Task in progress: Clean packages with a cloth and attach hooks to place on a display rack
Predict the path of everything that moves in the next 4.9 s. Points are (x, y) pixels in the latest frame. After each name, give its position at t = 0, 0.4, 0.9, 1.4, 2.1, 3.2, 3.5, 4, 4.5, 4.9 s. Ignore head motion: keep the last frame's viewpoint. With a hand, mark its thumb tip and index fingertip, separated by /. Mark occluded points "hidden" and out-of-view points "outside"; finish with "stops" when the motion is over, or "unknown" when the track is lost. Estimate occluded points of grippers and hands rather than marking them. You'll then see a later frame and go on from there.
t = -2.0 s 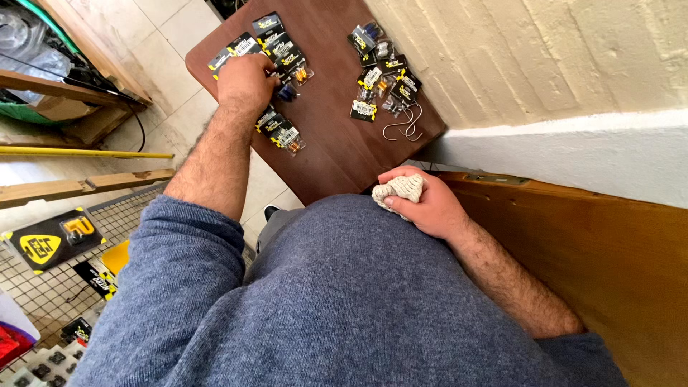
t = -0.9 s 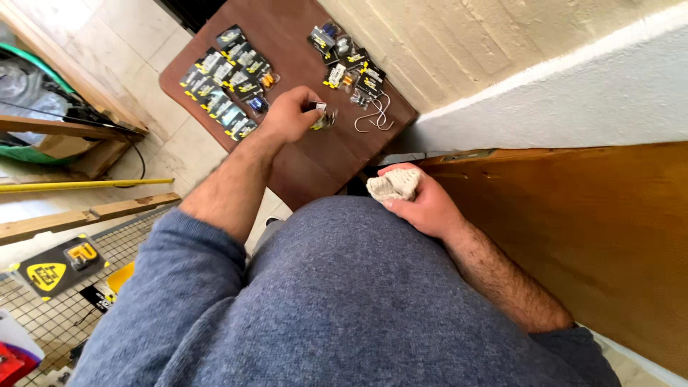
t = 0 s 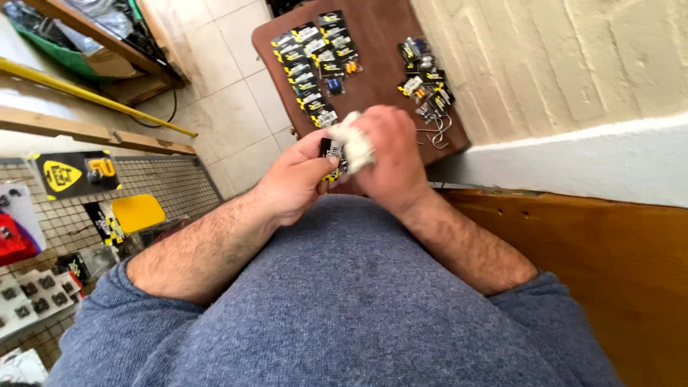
white knitted cloth: (354, 144) (394, 147) (401, 171) (382, 185) (366, 173) (455, 207) (491, 351) (555, 332) (616, 314) (532, 252)
package of dark metal valve caps: (333, 159) (349, 163) (336, 143) (342, 158) (346, 169) (333, 132) (334, 128) (329, 120) stops
package of gold valve caps: (414, 88) (414, 88) (414, 88) (414, 88) (414, 88) (414, 88) (414, 88) (421, 89) (400, 107) (400, 103)
left hand: (339, 158)/(349, 124) (342, 162)/(341, 154) (337, 145)/(336, 138) (345, 156)/(336, 127) (346, 164)/(363, 150) (329, 134)/(319, 130) (327, 125)/(310, 125) (416, 123)/(423, 88) (400, 114)/(390, 107) (405, 110)/(400, 102)
right hand: (349, 142)/(353, 127) (380, 157)/(381, 124) (392, 182)/(375, 162) (340, 189)/(356, 162) (351, 161)/(364, 148) (421, 219)/(428, 194) outside/(579, 365) (641, 344)/(551, 357) (622, 327)/(574, 316) (506, 268)/(508, 231)

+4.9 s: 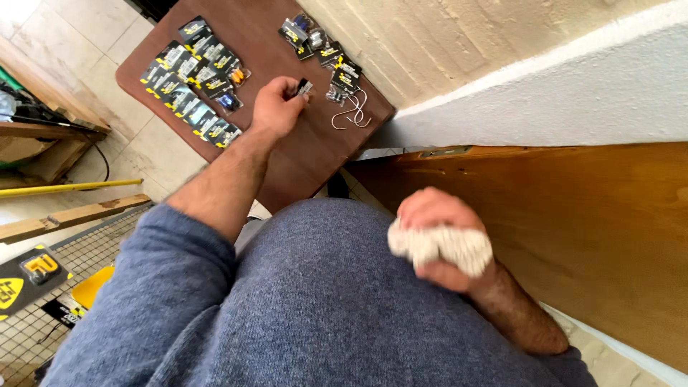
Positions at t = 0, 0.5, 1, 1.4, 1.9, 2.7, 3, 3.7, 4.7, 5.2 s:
white knitted cloth: (441, 246) (316, 190) (269, 137) (196, 262) (200, 231) (280, 198) (319, 205) (376, 203) (399, 197) (367, 191)
package of gold valve caps: (304, 89) (239, 116) (250, 187) (187, 205) (226, 225) (244, 176) (268, 165) (254, 154) (258, 160) (258, 160)
package of black valve caps: (342, 82) (342, 82) (342, 82) (342, 82) (342, 82) (342, 82) (342, 82) (342, 82) (298, 89) (246, 104)
package of black valve caps: hidden hidden hidden hidden hidden hidden hidden hidden (303, 72) (282, 79)
left hand: (308, 99)/(300, 92) (227, 121)/(228, 101) (219, 185)/(224, 176) (96, 223)/(186, 169) (164, 206)/(187, 160) (242, 189)/(230, 182) (263, 176)/(253, 168) (261, 159)/(239, 145) (298, 88)/(294, 79) (248, 105)/(244, 101)
right hand: (418, 273)/(414, 228) (287, 197)/(305, 174) (248, 136)/(249, 122) (177, 275)/(171, 253) (175, 243)/(179, 218) (258, 201)/(259, 198) (303, 206)/(302, 201) (361, 202)/(360, 196) (385, 197)/(384, 190) (353, 192)/(351, 177)

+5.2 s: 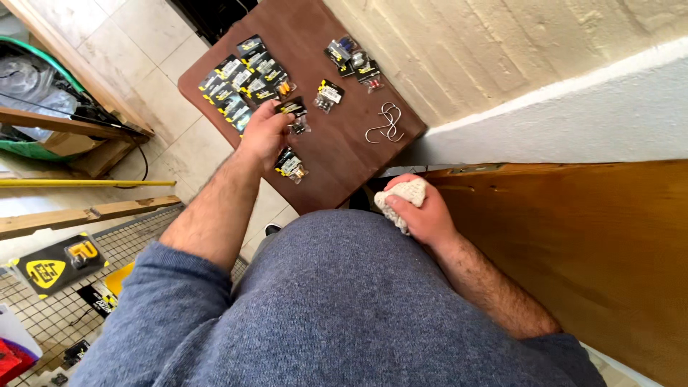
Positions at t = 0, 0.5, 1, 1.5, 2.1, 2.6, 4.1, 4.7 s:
white knitted cloth: (401, 200) (294, 196) (328, 138) (259, 215) (332, 192) (328, 197) (422, 204) (418, 195)
package of black valve caps: (294, 114) (294, 139) (258, 191) (249, 226) (254, 177) (289, 163) (297, 173) (297, 173)
left hand: (295, 115)/(292, 112) (275, 126)/(323, 133) (242, 175)/(259, 164) (194, 194)/(262, 148) (250, 175)/(243, 154) (294, 174)/(291, 161) (335, 100)/(319, 84) (324, 114)/(329, 100)
right hand: (388, 199)/(386, 186) (274, 196)/(285, 178) (314, 128)/(311, 117) (243, 214)/(244, 197) (317, 201)/(308, 182) (317, 207)/(299, 183) (410, 207)/(407, 192) (403, 201)/(408, 180)

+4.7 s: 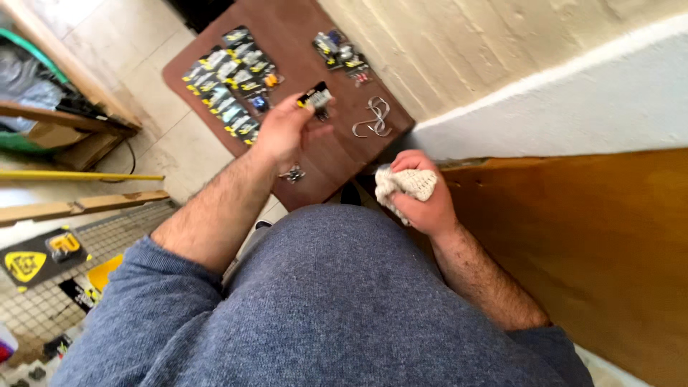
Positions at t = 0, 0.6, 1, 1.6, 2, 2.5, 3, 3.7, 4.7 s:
white knitted cloth: (404, 188) (251, 150) (233, 143) (239, 196) (293, 188) (317, 192) (339, 196) (405, 198) (423, 204)
package of black valve caps: (317, 101) (247, 168) (208, 190) (228, 209) (213, 190) (294, 174) stops
package of red valve caps: (358, 71) (358, 71) (358, 71) (358, 71) (358, 71) (358, 71) (358, 71) (358, 71) (339, 101)
left hand: (312, 106)/(318, 92) (248, 171)/(256, 140) (217, 185)/(223, 170) (189, 181)/(227, 138) (174, 172)/(223, 155) (286, 182)/(284, 180) (284, 184)/(283, 186) (321, 141)/(313, 127) (340, 112)/(325, 92)
right hand: (390, 194)/(395, 173) (237, 146)/(235, 130) (216, 139)/(217, 126) (223, 195)/(217, 176) (277, 198)/(266, 177) (311, 204)/(295, 179) (333, 207)/(324, 186) (393, 201)/(389, 181) (406, 214)/(407, 186)

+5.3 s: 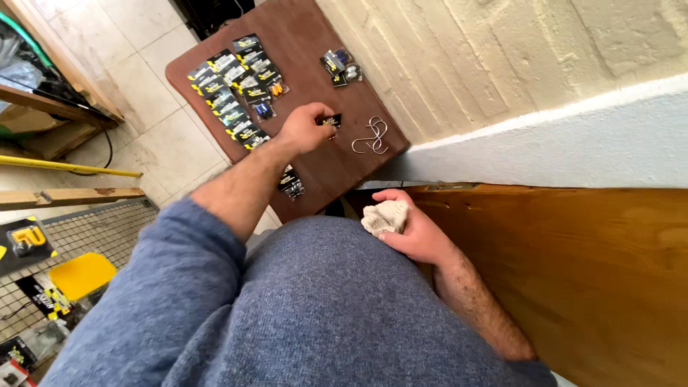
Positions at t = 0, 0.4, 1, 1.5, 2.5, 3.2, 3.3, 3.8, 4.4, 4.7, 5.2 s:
white knitted cloth: (385, 218) (352, 170) (241, 202) (272, 171) (307, 213) (342, 213) (344, 213) (371, 208) (438, 233) (431, 225) (388, 189)
package of red valve caps: (330, 125) (299, 131) (230, 146) (231, 166) (282, 177) (295, 192) stops
package of blue valve caps: (335, 60) (335, 60) (335, 60) (335, 60) (335, 60) (335, 60) (335, 60) (335, 60) (342, 60) (330, 65) (293, 110)
left hand: (338, 131)/(334, 121) (292, 140)/(302, 100) (200, 151)/(234, 119) (188, 135)/(217, 138) (260, 155)/(268, 166) (289, 197)/(280, 192) (289, 199)/(278, 191) (297, 175)/(283, 166) (325, 76)/(343, 53) (320, 64)/(322, 61) (281, 98)/(279, 101)
right hand: (380, 240)/(375, 199) (334, 177)/(339, 150) (229, 200)/(223, 179) (239, 172)/(258, 148) (299, 224)/(280, 200) (340, 225)/(329, 207) (343, 225)/(333, 207) (364, 215)/(358, 195) (428, 234)/(425, 220) (421, 235)/(419, 215) (369, 198)/(377, 176)

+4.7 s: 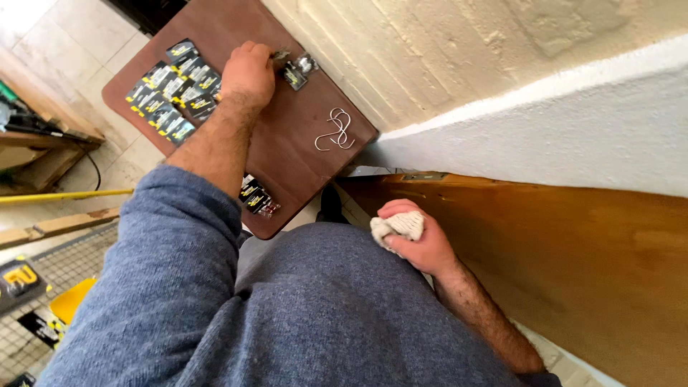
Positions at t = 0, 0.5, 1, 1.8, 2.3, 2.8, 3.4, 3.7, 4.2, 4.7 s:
white knitted cloth: (397, 229) (326, 210) (128, 277) (136, 310) (243, 235) (245, 271) (330, 231) (364, 233) (382, 229) (420, 239)
package of blue valve caps: (278, 58) (212, 136) hidden hidden (195, 272) (218, 253) (219, 143) (224, 126) (218, 127) (212, 128)
left hand: (265, 61)/(268, 56) (194, 124)/(192, 128) (101, 241)/(124, 198) (33, 279)/(148, 216) (175, 253)/(185, 207) (229, 267)/(228, 230) (214, 145)/(207, 137) (222, 126)/(214, 119) (250, 116)/(237, 100) (302, 92)/(279, 72)
right hand: (388, 240)/(382, 220) (308, 222)/(311, 198) (113, 273)/(104, 255) (130, 337)/(110, 290) (214, 235)/(219, 220) (225, 274)/(221, 262) (302, 236)/(313, 225) (339, 234)/(348, 224) (360, 231)/(368, 218) (396, 238)/(404, 226)

